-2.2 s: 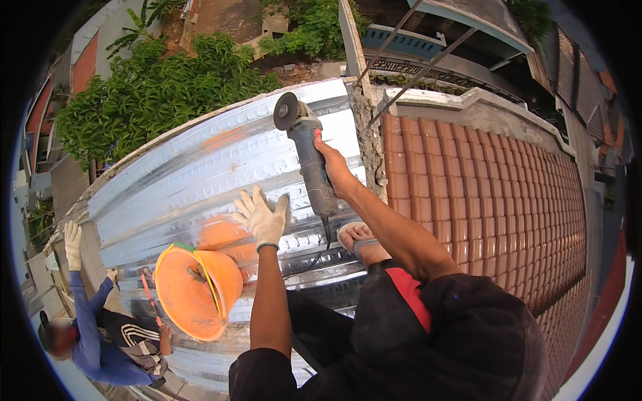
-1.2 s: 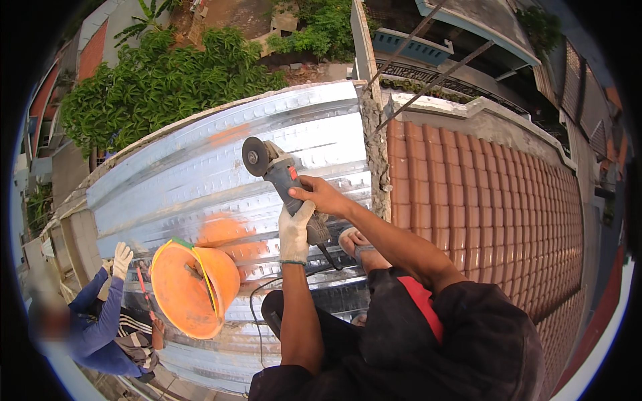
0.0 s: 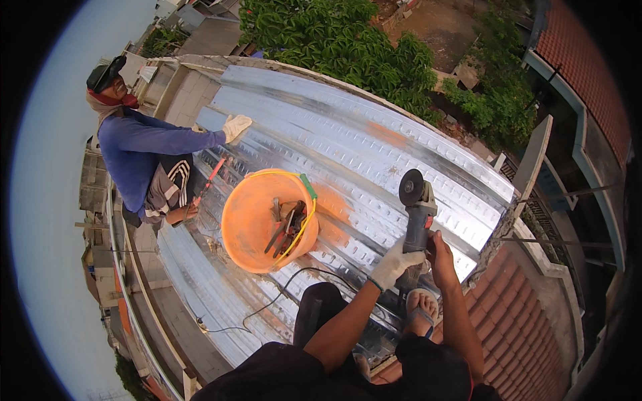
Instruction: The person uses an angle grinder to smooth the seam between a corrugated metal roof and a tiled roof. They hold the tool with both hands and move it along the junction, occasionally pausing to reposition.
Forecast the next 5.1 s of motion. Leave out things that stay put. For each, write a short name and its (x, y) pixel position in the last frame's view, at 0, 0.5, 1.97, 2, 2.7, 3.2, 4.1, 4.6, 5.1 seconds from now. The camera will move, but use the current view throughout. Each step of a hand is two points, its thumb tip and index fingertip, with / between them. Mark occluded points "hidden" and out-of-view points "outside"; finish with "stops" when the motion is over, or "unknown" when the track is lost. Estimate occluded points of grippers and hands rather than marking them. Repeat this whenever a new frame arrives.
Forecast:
corded angle grinder: (418, 223) (424, 244) (548, 152) (549, 158) (543, 187) (541, 190) (540, 191) (539, 191) (537, 186)
left hand: (424, 255)/(429, 246) (426, 279)/(429, 273) (400, 224)/(370, 195) stops
right hand: (436, 231)/(423, 231) (435, 240)/(420, 240) (556, 173)/(553, 151) (556, 180)/(553, 158) (552, 206)/(554, 187) (549, 210)/(552, 189) (548, 210)/(550, 191) (547, 209)/(550, 191) (544, 204)/(546, 186)

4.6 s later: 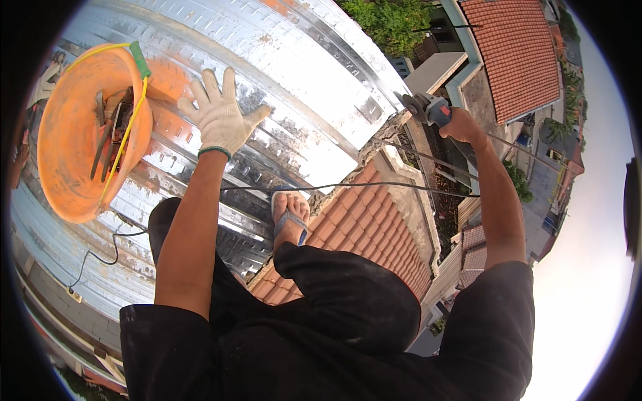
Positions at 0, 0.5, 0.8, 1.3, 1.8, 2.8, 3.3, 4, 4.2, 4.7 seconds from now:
corded angle grinder: (438, 112) (438, 108) (438, 108) (438, 110) (436, 107) (435, 105) (434, 101) (432, 97) (431, 97) (429, 91)
right hand: (444, 133)/(450, 118) (443, 127)/(447, 112) (444, 129)/(447, 114) (444, 129)/(448, 112) (441, 127)/(445, 112) (440, 125)/(445, 109) (439, 122)/(443, 107) (434, 116)/(441, 102) (434, 115)/(441, 101) (430, 111)/(436, 97)

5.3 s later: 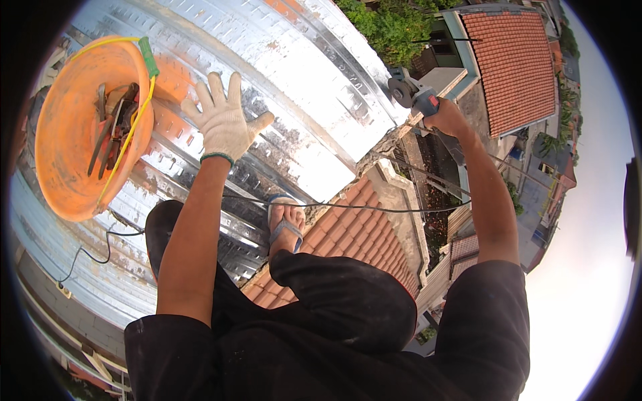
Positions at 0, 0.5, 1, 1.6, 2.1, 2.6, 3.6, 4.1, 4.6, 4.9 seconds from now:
corded angle grinder: (427, 102) (425, 99) (424, 98) (420, 90) (417, 87) (419, 87) (410, 76) (409, 78) (405, 70) (403, 66)
right hand: (427, 122)/(432, 108) (425, 119)/(430, 106) (425, 119)/(430, 104) (420, 110)/(427, 97) (418, 108)/(423, 92) (419, 107)/(425, 94) (411, 95)/(416, 84) (411, 99)/(419, 85) (405, 90)/(413, 80) (403, 86)/(411, 74)

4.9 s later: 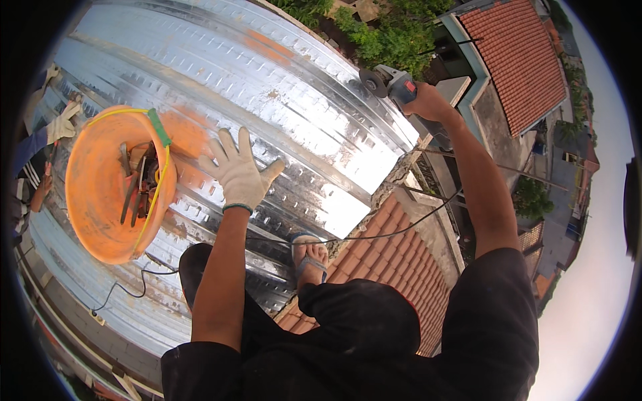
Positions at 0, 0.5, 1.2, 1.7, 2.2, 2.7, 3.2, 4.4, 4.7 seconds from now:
corded angle grinder: (403, 90) (407, 101) (404, 97) (420, 109) (436, 144) (449, 113) (445, 140) (441, 133) (440, 132)
right hand: (406, 110)/(412, 96) (411, 121)/(417, 107) (408, 117)/(411, 103) (420, 132)/(424, 124) (444, 166)/(447, 148) (453, 138)/(456, 121) (453, 159)/(456, 141) (444, 150)/(446, 130) (444, 148)/(444, 129)

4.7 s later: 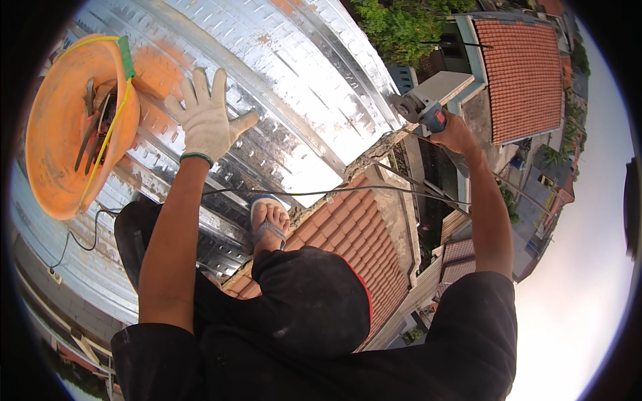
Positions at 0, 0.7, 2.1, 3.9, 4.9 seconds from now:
corded angle grinder: (432, 119) (432, 115) (431, 107) (429, 104) (427, 101)
right hand: (433, 136)/(437, 117) (432, 132)/(437, 111) (429, 124)/(433, 105) (428, 124)/(432, 104) (423, 119)/(429, 100)

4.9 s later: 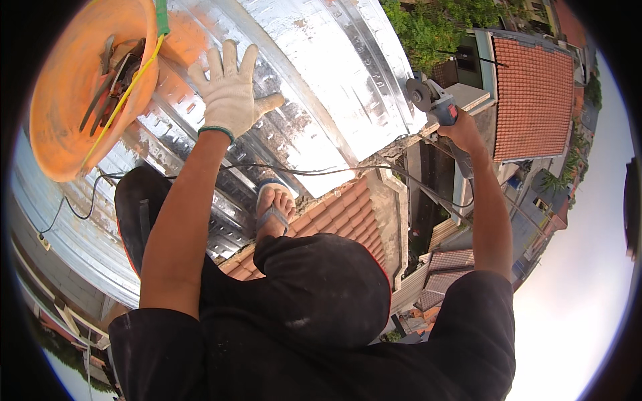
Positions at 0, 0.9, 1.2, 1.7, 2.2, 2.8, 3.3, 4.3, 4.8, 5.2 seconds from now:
corded angle grinder: (445, 111) (442, 101) (440, 93) (440, 94) (437, 88) (438, 90) (434, 83) (429, 69) (427, 72) (421, 60)
right hand: (439, 128)/(447, 111) (437, 120)/(445, 103) (436, 113)/(443, 98) (436, 112)/(443, 98) (434, 107)/(440, 90) (432, 107)/(439, 91) (430, 102)/(439, 86) (425, 86)/(434, 75) (423, 90)/(432, 77) (418, 80)/(427, 70)

